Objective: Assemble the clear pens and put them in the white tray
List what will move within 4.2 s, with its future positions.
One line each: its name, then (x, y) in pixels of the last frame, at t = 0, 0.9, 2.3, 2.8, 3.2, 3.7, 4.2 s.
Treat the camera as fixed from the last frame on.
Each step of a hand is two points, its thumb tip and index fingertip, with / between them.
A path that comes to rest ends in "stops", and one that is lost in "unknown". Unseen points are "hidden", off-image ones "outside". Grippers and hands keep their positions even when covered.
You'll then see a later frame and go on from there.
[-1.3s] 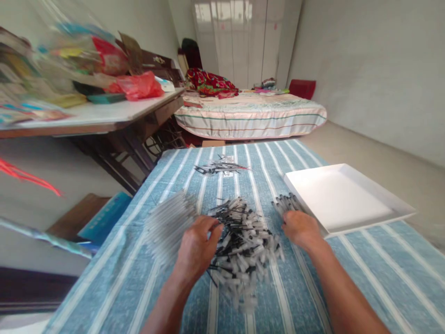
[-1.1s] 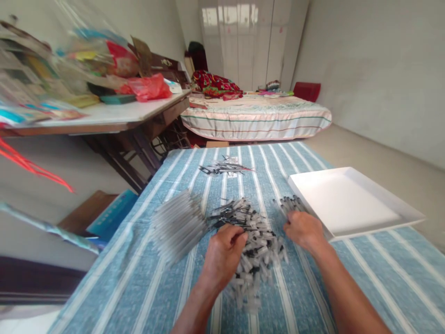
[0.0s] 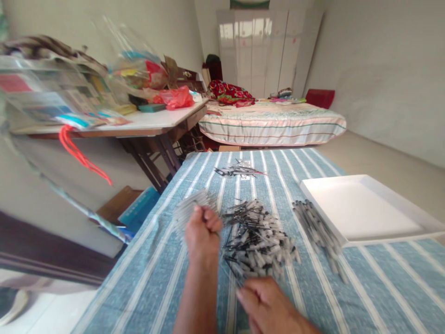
clear plastic pen: (203, 213) (248, 254) (247, 261) (247, 260) (248, 262) (204, 216) (198, 200)
left hand: (203, 202)/(210, 211) (260, 241)/(260, 254) (261, 241)/(264, 256) (261, 242)/(264, 256) (263, 246)/(264, 259) (209, 216)/(206, 222) (201, 202)/(198, 202)
right hand: (238, 284)/(252, 307) (262, 233)/(263, 241) (265, 234)/(270, 244) (263, 235)/(270, 249) (266, 235)/(271, 246) (280, 219)/(284, 226) (303, 219)/(304, 223)

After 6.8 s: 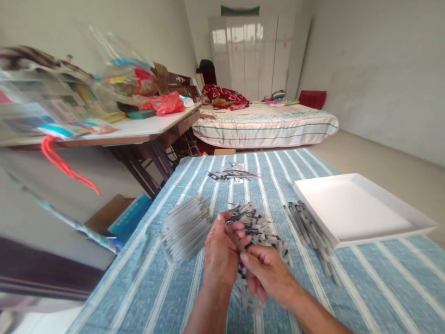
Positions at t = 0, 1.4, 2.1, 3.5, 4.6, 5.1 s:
clear plastic pen: (236, 241) (247, 256) (238, 268) (244, 265) (209, 260) (198, 243)
left hand: (225, 216)/(231, 215) (255, 243)/(258, 260) (253, 247)/(256, 264) (256, 248)/(258, 264) (223, 257)/(218, 270) (204, 248)/(203, 254)
right hand: (242, 255)/(247, 273) (254, 231)/(266, 251) (257, 240)/(259, 247) (259, 234)/(266, 246) (269, 225)/(274, 232) (291, 220)/(289, 224)

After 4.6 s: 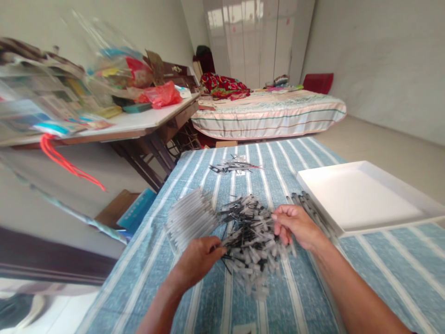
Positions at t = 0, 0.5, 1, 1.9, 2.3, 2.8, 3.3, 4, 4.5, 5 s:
clear plastic pen: (212, 250) (201, 234) hidden hidden hidden hidden hidden hidden hidden hidden
clear plastic pen: hidden hidden hidden (242, 232) (220, 217) (250, 246) (255, 248) (253, 246) (255, 250) (254, 250)
left hand: (225, 248)/(221, 260) (207, 239)/(207, 244) (222, 233)/(220, 241) (232, 203)/(238, 206) (218, 203)/(225, 206) (260, 240)/(264, 251) (264, 245)/(267, 257) stops
right hand: (271, 216)/(276, 223) (293, 211)/(292, 214) unknown

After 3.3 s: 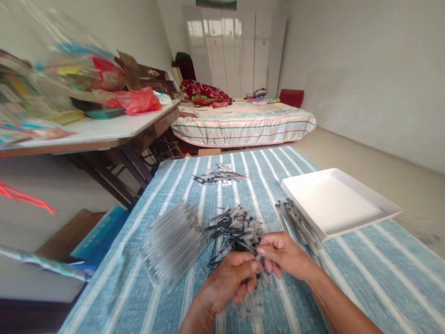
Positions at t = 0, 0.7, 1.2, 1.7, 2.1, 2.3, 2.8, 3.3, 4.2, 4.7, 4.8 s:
clear plastic pen: (249, 266) (247, 264) (248, 269) (248, 269) (250, 271) (248, 270) (195, 262) (191, 255) hidden hidden hidden
clear plastic pen: hidden hidden hidden hidden hidden hidden hidden (292, 226) (254, 241) (184, 224) (163, 221)
left hand: (258, 262)/(262, 275) (257, 262)/(262, 273) (260, 263)/(263, 276) (260, 262)/(263, 275) (259, 261)/(262, 270) (260, 261)/(261, 271) (204, 259)/(205, 264) (195, 257)/(195, 269) (251, 236)/(252, 231) (192, 219)/(197, 221) (181, 217)/(184, 219)
right hand: (257, 249)/(264, 259) (257, 250)/(260, 255) (258, 249)/(263, 256) (258, 248)/(264, 256) (263, 244)/(260, 241) (259, 247)/(264, 255) (274, 225)/(278, 233) (290, 229)/(288, 232) (271, 262)/(277, 268) (235, 280)/(248, 306) (244, 280)/(258, 299)

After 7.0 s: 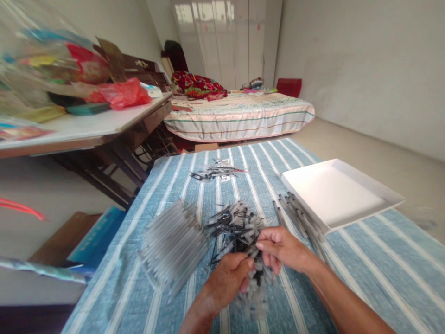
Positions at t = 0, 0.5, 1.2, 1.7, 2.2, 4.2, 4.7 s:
clear plastic pen: (247, 259) (248, 259) (246, 258) (187, 255) hidden hidden hidden
clear plastic pen: hidden hidden hidden hidden hidden (288, 221) (284, 209)
left hand: (254, 258)/(256, 279) (253, 259)/(255, 278) (252, 259)/(249, 285) (193, 260)/(192, 259) (215, 258)/(209, 241) unknown
right hand: (255, 244)/(261, 250) (259, 246)/(262, 248) (255, 249)/(261, 254) (274, 230)/(274, 234) (286, 220)/(285, 218) (293, 226)/(287, 225) (289, 219)/(284, 216)

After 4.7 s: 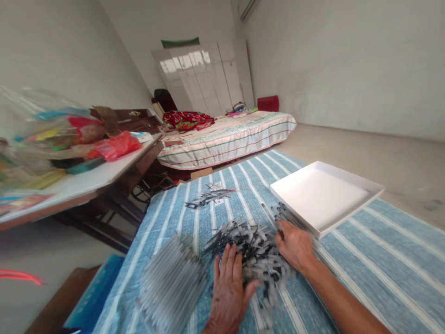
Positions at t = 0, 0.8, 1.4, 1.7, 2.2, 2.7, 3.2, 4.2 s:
clear plastic pen: (275, 224) (223, 254) (221, 268) (239, 278) (242, 284) stops
left hand: (250, 280)/(242, 258) (214, 238)/(220, 239) (223, 253)/(230, 259) (250, 271)/(252, 284) (251, 277)/(254, 291) (252, 276)/(255, 290) stops
right hand: (281, 233)/(278, 230) (231, 264)/(239, 282) (243, 248)/(253, 252) (243, 254)/(260, 268) (246, 259)/(259, 271) (248, 264)/(253, 269) (249, 262)/(259, 270) (252, 262)/(257, 268)

